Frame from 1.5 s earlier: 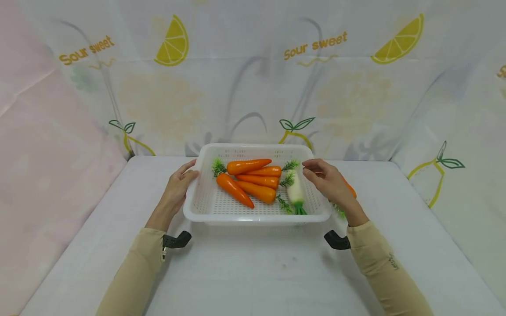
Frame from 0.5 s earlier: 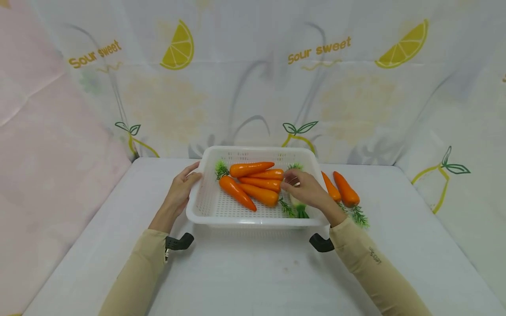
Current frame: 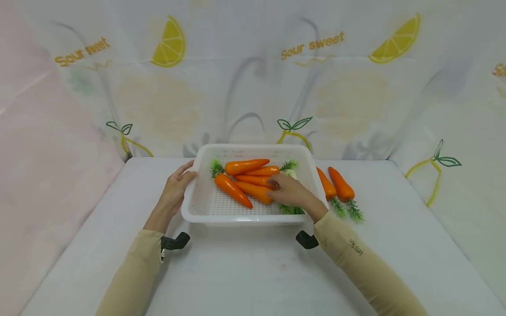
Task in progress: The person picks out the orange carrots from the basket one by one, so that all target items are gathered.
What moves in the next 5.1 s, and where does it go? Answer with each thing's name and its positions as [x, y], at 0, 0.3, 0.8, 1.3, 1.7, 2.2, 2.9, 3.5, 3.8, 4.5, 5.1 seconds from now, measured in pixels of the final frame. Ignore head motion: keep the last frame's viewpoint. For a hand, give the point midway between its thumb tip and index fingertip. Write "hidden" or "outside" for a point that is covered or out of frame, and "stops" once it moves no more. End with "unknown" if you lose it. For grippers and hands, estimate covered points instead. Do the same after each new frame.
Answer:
orange toy carrot: [256, 192] [256, 192] [255, 193] [255, 196] [255, 195] [257, 190] [261, 185] [265, 179] [268, 173] [283, 162] [300, 154]
right hand: [262, 190] [255, 195] [256, 199] [257, 203] [256, 204] [263, 196] [266, 190] [271, 182] [275, 178] [289, 169] [306, 163]

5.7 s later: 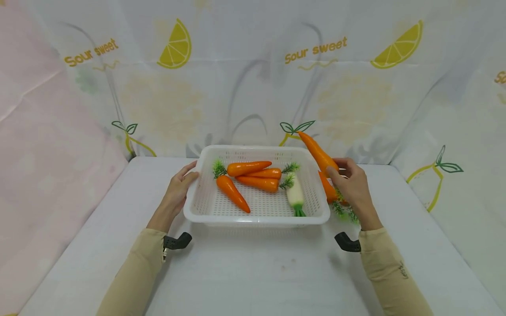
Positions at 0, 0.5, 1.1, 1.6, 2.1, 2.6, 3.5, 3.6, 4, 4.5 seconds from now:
orange toy carrot: [320, 155] [333, 162] [343, 169] [354, 178] [357, 184] [357, 188] stops
right hand: [325, 164] [337, 170] [348, 178] [360, 185] [363, 191] [363, 194] [365, 193] [366, 192] [367, 187] [355, 176]

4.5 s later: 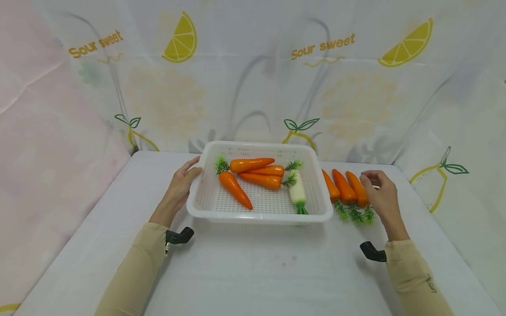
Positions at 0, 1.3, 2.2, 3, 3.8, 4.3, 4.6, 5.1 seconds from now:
orange toy carrot: [263, 180] [263, 180] [263, 180] [260, 180] [261, 177] [262, 174] [265, 172] [276, 164]
right hand: [359, 176] [307, 149] [274, 167] [267, 183] unknown

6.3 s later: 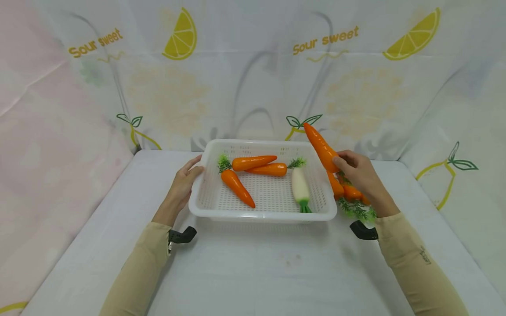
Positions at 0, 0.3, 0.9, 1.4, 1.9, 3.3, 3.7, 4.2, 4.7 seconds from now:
orange toy carrot: [323, 149] [335, 152] [358, 159] [369, 166] [374, 173] [375, 186] [375, 187] [376, 182] [370, 180]
right hand: [327, 158] [340, 160] [364, 167] [374, 174] [381, 182] [383, 193] [383, 192] [379, 180] [358, 163]

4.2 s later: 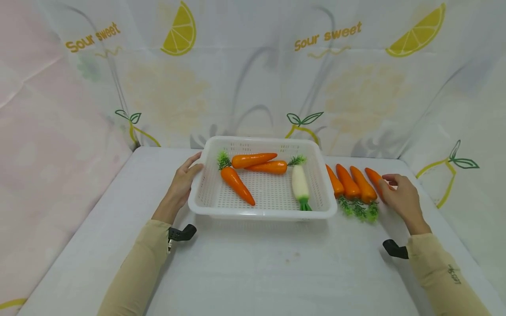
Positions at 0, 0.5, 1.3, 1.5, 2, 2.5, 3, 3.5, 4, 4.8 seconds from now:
right hand: [379, 179] [359, 161] [340, 148] [333, 148] [311, 143] [293, 142] [272, 150] [255, 159] [240, 161] [242, 163]

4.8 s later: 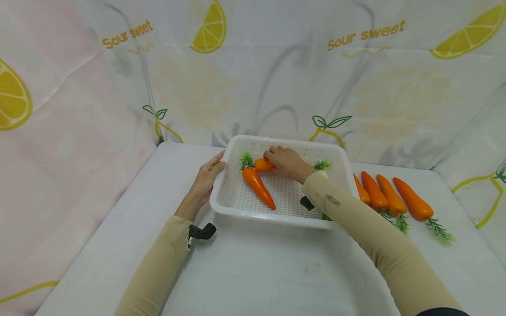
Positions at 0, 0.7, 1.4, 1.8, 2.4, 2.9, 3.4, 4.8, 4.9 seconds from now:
orange toy carrot: [272, 164] [276, 162] [284, 153] [297, 145] [336, 143] [379, 153] [420, 166] [428, 195] [428, 196]
right hand: [263, 165] [268, 158] [278, 153] [289, 145] [330, 134] [375, 145] [419, 156] [425, 188] [425, 188]

